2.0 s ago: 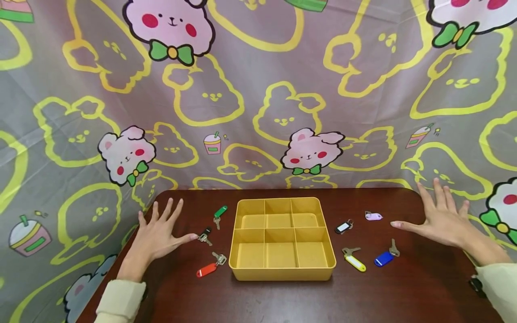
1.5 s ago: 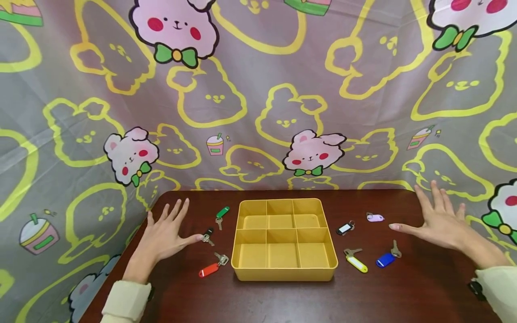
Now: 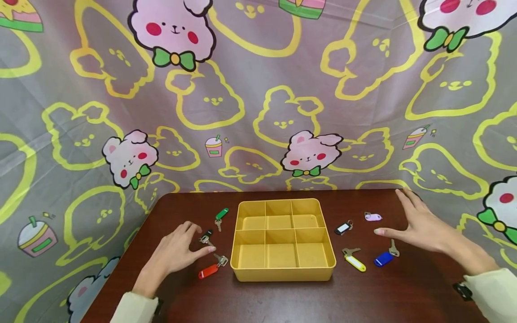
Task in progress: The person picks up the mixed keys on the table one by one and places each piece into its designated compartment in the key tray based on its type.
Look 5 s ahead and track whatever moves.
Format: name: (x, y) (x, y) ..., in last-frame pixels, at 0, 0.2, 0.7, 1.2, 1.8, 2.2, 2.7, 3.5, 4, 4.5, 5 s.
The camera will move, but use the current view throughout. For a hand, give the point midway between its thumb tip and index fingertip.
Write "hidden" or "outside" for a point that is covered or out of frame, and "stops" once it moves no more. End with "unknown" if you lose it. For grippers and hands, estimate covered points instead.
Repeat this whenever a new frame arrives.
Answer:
key with red tag: (213, 267) (213, 267) (213, 267) (213, 267) (213, 267) (213, 267) (213, 267) (213, 267) (213, 267) (213, 267) (226, 264)
left hand: (206, 242) (206, 242) (212, 248) (218, 254) (222, 259) (224, 259) (225, 260) (225, 261) stops
right hand: (388, 209) (387, 210) (380, 211) (373, 215) (363, 223) (354, 227) (343, 229) (327, 241) (317, 248) (315, 247) (313, 243)

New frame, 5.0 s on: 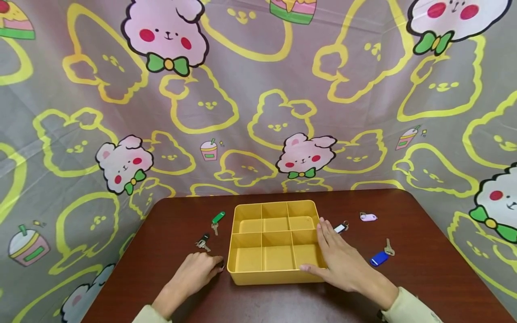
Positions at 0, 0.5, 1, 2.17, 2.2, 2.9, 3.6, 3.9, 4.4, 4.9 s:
key with red tag: (221, 267) (220, 267) (219, 269) (222, 265) (222, 265) (220, 271) (217, 271) (218, 270) (219, 259) (219, 254)
left hand: (220, 268) (221, 269) (217, 271) (217, 271) (217, 270) (215, 268) (220, 260) (220, 260) (218, 255) (216, 249)

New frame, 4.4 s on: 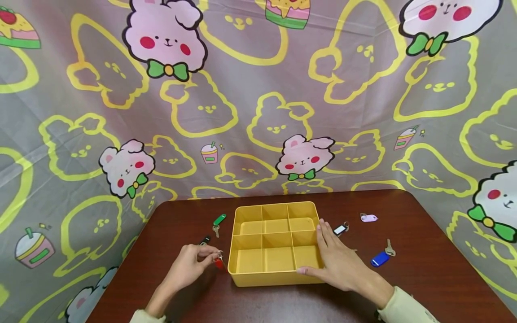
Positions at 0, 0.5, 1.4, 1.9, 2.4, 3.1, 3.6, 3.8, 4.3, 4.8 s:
key with red tag: (219, 260) (218, 255) (218, 247) (221, 241) (224, 234) (231, 226) (234, 220) (236, 217) (242, 214) (247, 212)
left hand: (218, 256) (217, 251) (216, 240) (219, 233) (222, 227) (230, 217) (234, 210) (236, 208) (242, 205) (247, 202)

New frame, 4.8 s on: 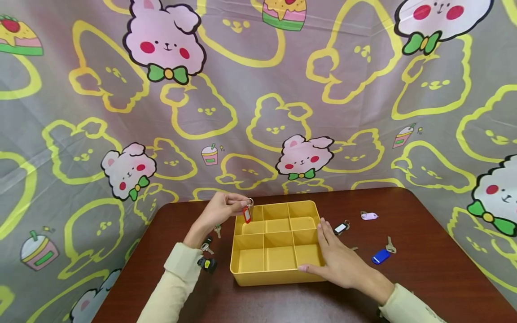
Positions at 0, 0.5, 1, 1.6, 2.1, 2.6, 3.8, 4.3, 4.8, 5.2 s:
key with red tag: (248, 212) (249, 211) (251, 211) (250, 212) (251, 214) (256, 218) (253, 227) stops
left hand: (248, 203) (249, 203) (252, 202) (252, 204) (251, 205) (255, 207) (253, 207) (251, 208) (249, 209) (242, 213)

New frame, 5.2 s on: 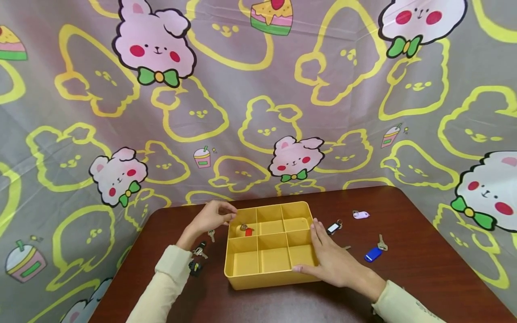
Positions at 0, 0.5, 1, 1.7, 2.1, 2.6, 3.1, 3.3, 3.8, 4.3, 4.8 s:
left hand: (235, 215) (228, 221) (224, 223) (212, 231) (207, 233) (200, 241) (196, 248) (196, 249) (196, 252) (194, 255) (193, 256)

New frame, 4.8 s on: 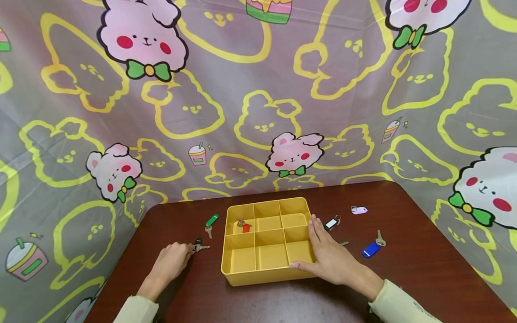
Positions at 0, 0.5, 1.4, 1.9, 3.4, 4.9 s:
key with black tag: (199, 245) (198, 249) (194, 249) (190, 247) (193, 231) (208, 222)
left hand: (190, 255) (188, 256) (185, 255) (184, 247) (190, 225) (205, 214)

